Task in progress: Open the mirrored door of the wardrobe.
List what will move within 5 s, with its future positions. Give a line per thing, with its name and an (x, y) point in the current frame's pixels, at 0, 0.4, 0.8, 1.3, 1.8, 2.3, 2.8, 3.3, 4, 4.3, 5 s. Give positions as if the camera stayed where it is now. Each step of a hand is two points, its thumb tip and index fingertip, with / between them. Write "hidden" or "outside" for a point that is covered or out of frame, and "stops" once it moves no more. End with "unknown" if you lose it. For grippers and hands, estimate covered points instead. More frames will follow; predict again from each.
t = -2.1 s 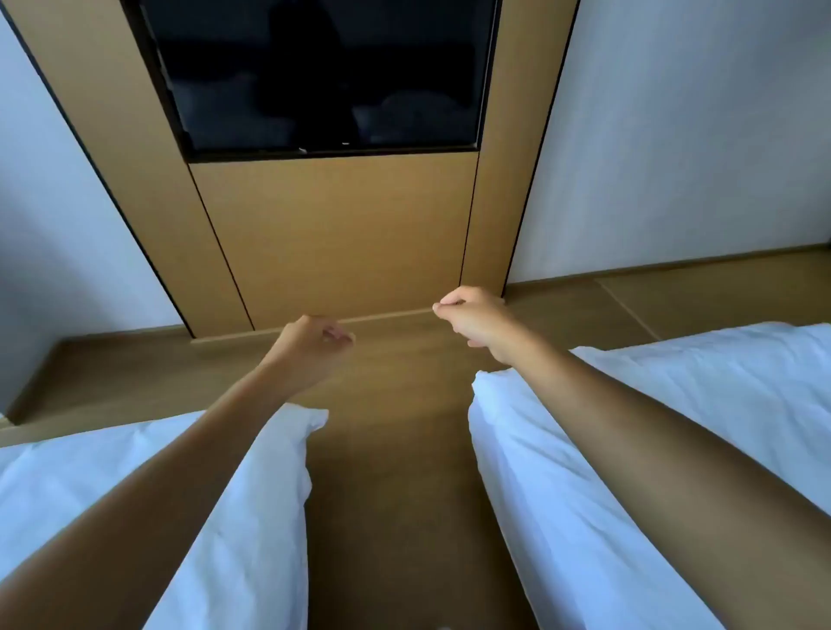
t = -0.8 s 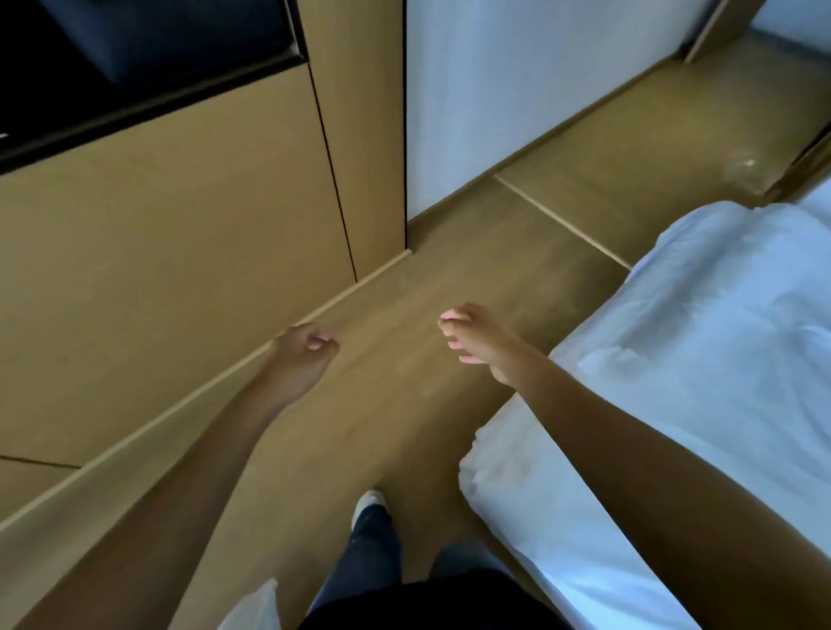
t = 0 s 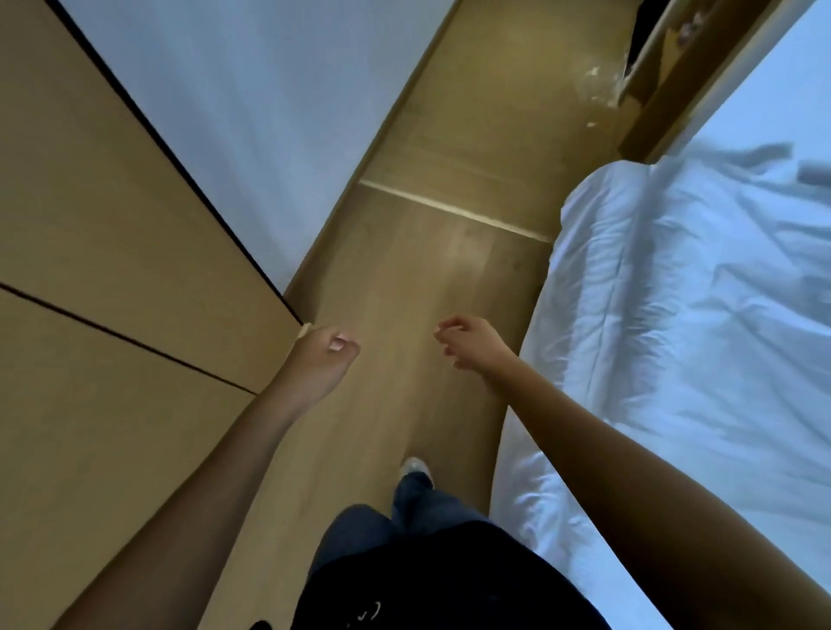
left hand: (357, 337)/(362, 344) (390, 186)/(393, 191) (395, 71)/(397, 82) outside outside outside outside outside outside outside outside
right hand: (435, 330)/(436, 328) (455, 202)/(459, 206) (455, 97)/(460, 104) outside/(513, 6) outside outside outside outside outside outside outside

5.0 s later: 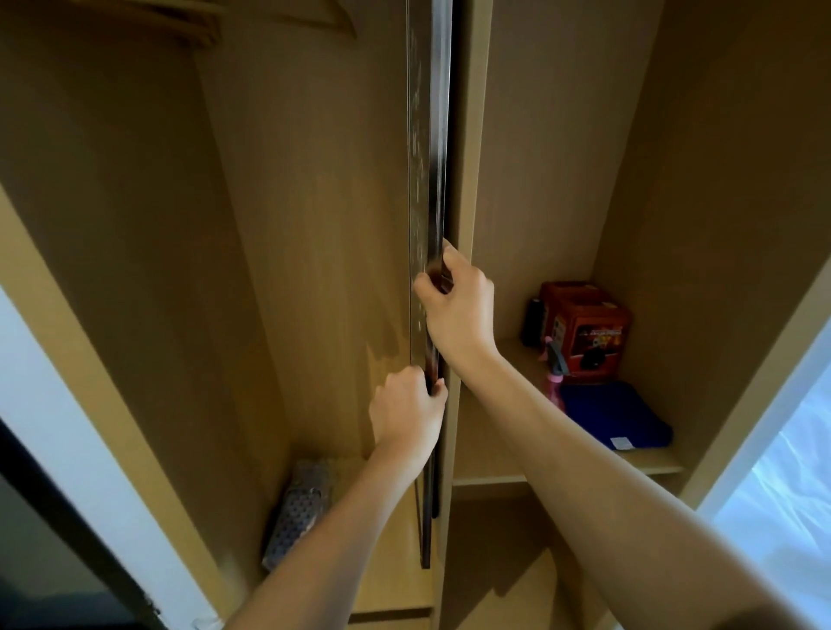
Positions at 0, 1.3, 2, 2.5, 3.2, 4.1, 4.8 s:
mirrored wardrobe door: (426, 266) (438, 295) (440, 293) (442, 288) (439, 278) (417, 278) (441, 285)
left hand: (439, 373)/(428, 395) (469, 496)/(464, 522) (511, 509)/(492, 535) (570, 484)/(559, 492) (604, 419)/(586, 418) (589, 381)/(577, 383) (517, 373)/(487, 363)
right hand: (425, 272)/(426, 258) (458, 357)/(459, 325) (497, 377)/(496, 364) (592, 357)/(605, 371) (615, 304)/(608, 290) (604, 280)/(589, 265) (631, 283)/(648, 218)

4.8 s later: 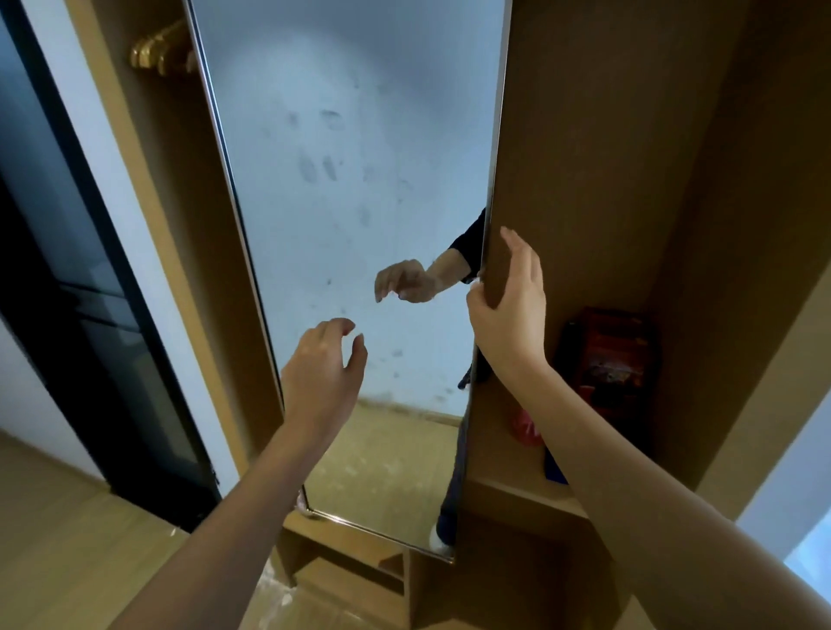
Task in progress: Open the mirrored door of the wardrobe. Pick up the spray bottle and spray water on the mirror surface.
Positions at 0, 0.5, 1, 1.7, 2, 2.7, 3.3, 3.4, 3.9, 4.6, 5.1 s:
pink spray bottle: (526, 426) (526, 426) (526, 426) (526, 426) (526, 426) (526, 426) (526, 426) (526, 426) (526, 426) (526, 426) (536, 404)
left hand: (359, 333)/(350, 324) (306, 328)/(299, 294) (316, 340)/(301, 265) (328, 335)/(311, 260) (336, 328)/(323, 255) (348, 321)/(334, 247) (346, 316)/(340, 269) (344, 328)/(340, 280) (368, 398)/(379, 352) (535, 451)/(525, 404) (549, 427)/(526, 391)
right hand: (481, 283)/(506, 228) (393, 295)/(405, 237) (386, 325)/(417, 252) (387, 333)/(406, 257) (395, 323)/(414, 250) (404, 314)/(423, 246) (399, 320)/(416, 256) (398, 329)/(417, 272) (417, 398)/(450, 359) (568, 429)/(587, 399) (558, 407)/(576, 390)

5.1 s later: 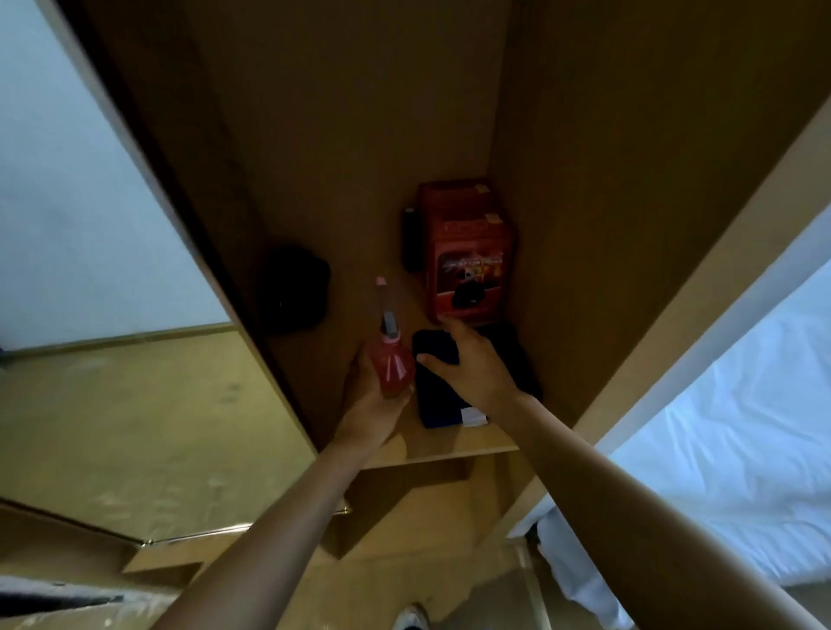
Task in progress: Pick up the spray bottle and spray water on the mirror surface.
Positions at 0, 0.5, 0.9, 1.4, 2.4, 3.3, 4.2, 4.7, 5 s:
pink spray bottle: (391, 351) (386, 351) (386, 358) (392, 364) (340, 494) outside outside outside outside
left hand: (414, 382)/(374, 338) (414, 369)/(396, 342) (413, 376)/(399, 349) (432, 390)/(416, 365) outside outside unknown
right hand: (418, 354)/(435, 316) (374, 348)/(382, 301) (371, 346)/(374, 311) (376, 355)/(383, 317) outside/(242, 517) unknown

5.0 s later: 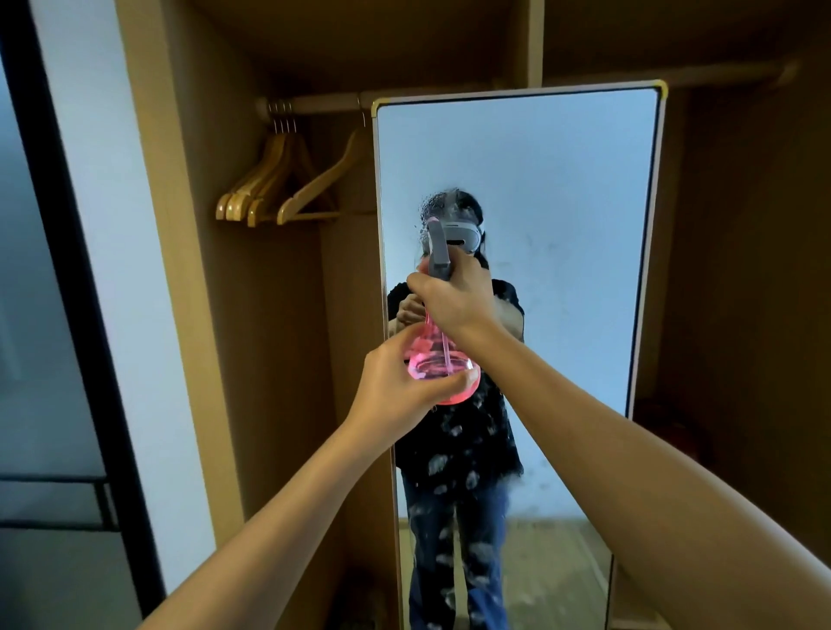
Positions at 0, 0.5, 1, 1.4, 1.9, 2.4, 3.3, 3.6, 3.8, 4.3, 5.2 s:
pink spray bottle: (441, 331) (486, 335) (519, 336) (557, 310) (603, 309) (633, 317) (636, 380) (631, 396) (628, 407) (594, 431) (535, 441)
left hand: (472, 375)/(460, 336) (524, 382)/(511, 342) (547, 379)/(544, 347) (590, 352)/(583, 324) (639, 348)/(621, 323) (674, 357)/(650, 334) (677, 424)/(652, 401) (677, 443)/(654, 414) (672, 456)/(656, 423) (636, 479)/(605, 429) (568, 489)/(541, 441)
right hand: (416, 277)/(422, 279) (459, 280)/(468, 280) (499, 279)/(505, 281) (533, 248)/(534, 249) (578, 246)/(583, 252) (613, 260)/(614, 267) (607, 326)/(616, 328) (603, 344)/(616, 346) (599, 354)/(614, 360) (562, 373)/(573, 376) (502, 385)/(509, 383)

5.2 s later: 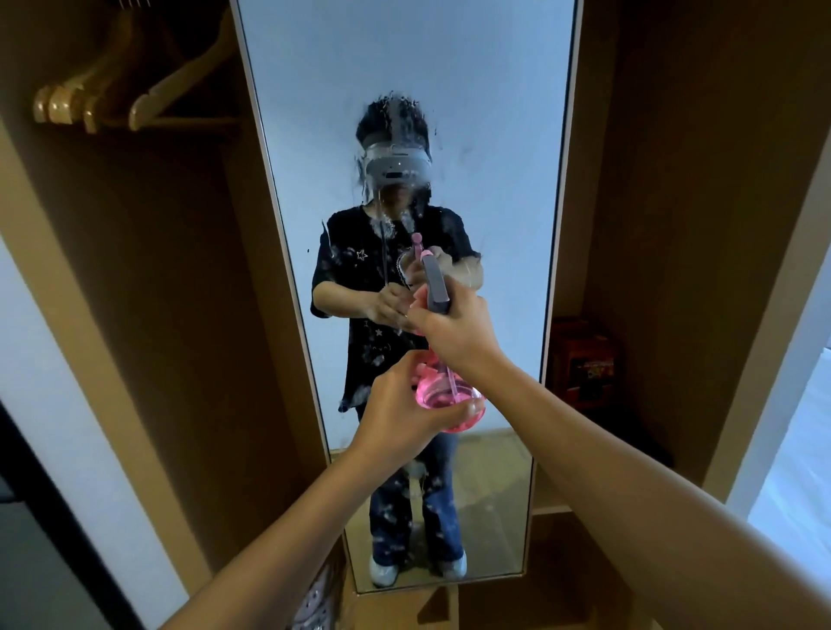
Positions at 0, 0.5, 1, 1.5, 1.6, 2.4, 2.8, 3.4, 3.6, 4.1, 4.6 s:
pink spray bottle: (445, 362) (411, 368) (373, 380) (345, 408) (347, 416) (379, 468) (409, 469) (459, 465) (472, 466) (512, 463) (541, 470)
left hand: (476, 405)/(451, 361) (443, 409)/(417, 367) (403, 421)/(379, 379) (378, 448)/(355, 404) (375, 457)/(354, 413) (410, 512)/(389, 461) (439, 513)/(420, 460) (490, 514)/(466, 458) (501, 511)/(478, 458) (541, 508)/(515, 457) (566, 512)/(540, 460)
right hand: (412, 308)/(420, 305) (380, 308)/(387, 313) (339, 329)/(348, 328) (314, 356)/(323, 348) (320, 363)/(325, 362) (355, 415)/(361, 412) (382, 417)/(390, 410) (431, 414)/(440, 409) (446, 413)/(454, 413) (488, 408)/(494, 405) (514, 416)/(518, 409)

